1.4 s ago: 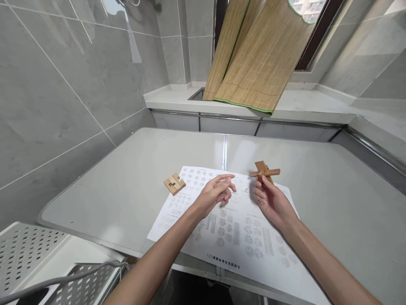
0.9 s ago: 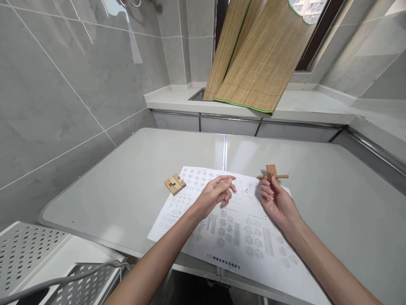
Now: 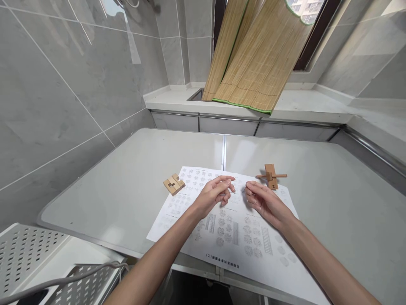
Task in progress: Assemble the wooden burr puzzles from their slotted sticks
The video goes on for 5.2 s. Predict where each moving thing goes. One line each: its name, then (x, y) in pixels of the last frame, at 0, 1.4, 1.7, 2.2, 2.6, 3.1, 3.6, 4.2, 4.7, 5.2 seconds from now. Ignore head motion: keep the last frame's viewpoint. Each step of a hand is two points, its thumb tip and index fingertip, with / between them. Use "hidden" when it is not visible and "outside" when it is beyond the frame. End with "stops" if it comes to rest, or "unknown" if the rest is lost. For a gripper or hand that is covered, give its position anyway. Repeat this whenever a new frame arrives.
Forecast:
light slotted wooden stick: (170, 186) (171, 184) (171, 184) (221, 195) (218, 194) (218, 186) (225, 194) (226, 195) (224, 188) (220, 184)
light slotted wooden stick: (174, 184) (175, 182) (174, 181) (225, 193) (225, 194) (225, 194) hidden hidden hidden (229, 199)
light slotted wooden stick: (179, 181) (179, 182) (178, 180) (231, 193) (233, 195) (234, 185) (230, 191) (227, 191) (223, 185) (218, 179)
left hand: (232, 181)/(236, 180) (185, 186)/(171, 171) (184, 185)/(173, 173) (237, 208)/(229, 180) (228, 210)/(219, 184) (224, 201)/(218, 179) (232, 208)/(227, 184) (233, 210)/(228, 188) (230, 201)/(223, 180) (226, 193)/(217, 177)
right hand: (247, 184)/(251, 192) (245, 190)/(247, 196) (245, 190)/(247, 197) (243, 188)/(244, 194) (237, 194)/(239, 198) (236, 194)/(238, 192) (238, 194)/(233, 190) (234, 195)/(234, 191) (229, 206)/(224, 194) (229, 203)/(228, 198)

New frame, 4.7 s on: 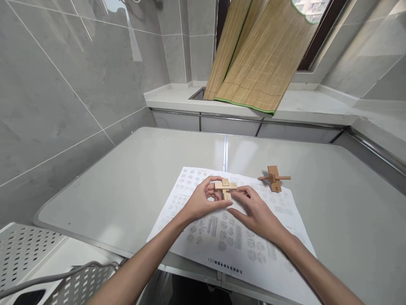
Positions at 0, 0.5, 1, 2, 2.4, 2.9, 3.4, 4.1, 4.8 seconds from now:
light slotted wooden stick: (226, 191) (223, 185) (221, 184) (224, 189) (228, 192) (230, 198) (230, 201) (231, 200) (248, 180)
light slotted wooden stick: hidden (232, 201) (238, 193) (243, 189) (238, 193) (235, 198) (234, 201) (234, 204) (249, 183)
light slotted wooden stick: (225, 186) (220, 180) (219, 180) (222, 183) (226, 187) (228, 192) (226, 196) (226, 200) (245, 183)
left hand: (232, 204)/(225, 182) (229, 195)/(219, 178) (228, 193)/(219, 177) (231, 199)/(223, 180) (235, 206)/(226, 183) (237, 212)/(230, 186) (241, 220)/(237, 192) (238, 217)/(238, 191) (234, 204)/(230, 185)
right hand: (231, 209)/(226, 196) (232, 206)/(230, 200) (239, 205)/(237, 181) (244, 190)/(239, 188) (240, 198)/(239, 193) (241, 202)/(235, 194) (240, 205)/(234, 197) (239, 198)/(235, 204) (250, 186)/(258, 192)

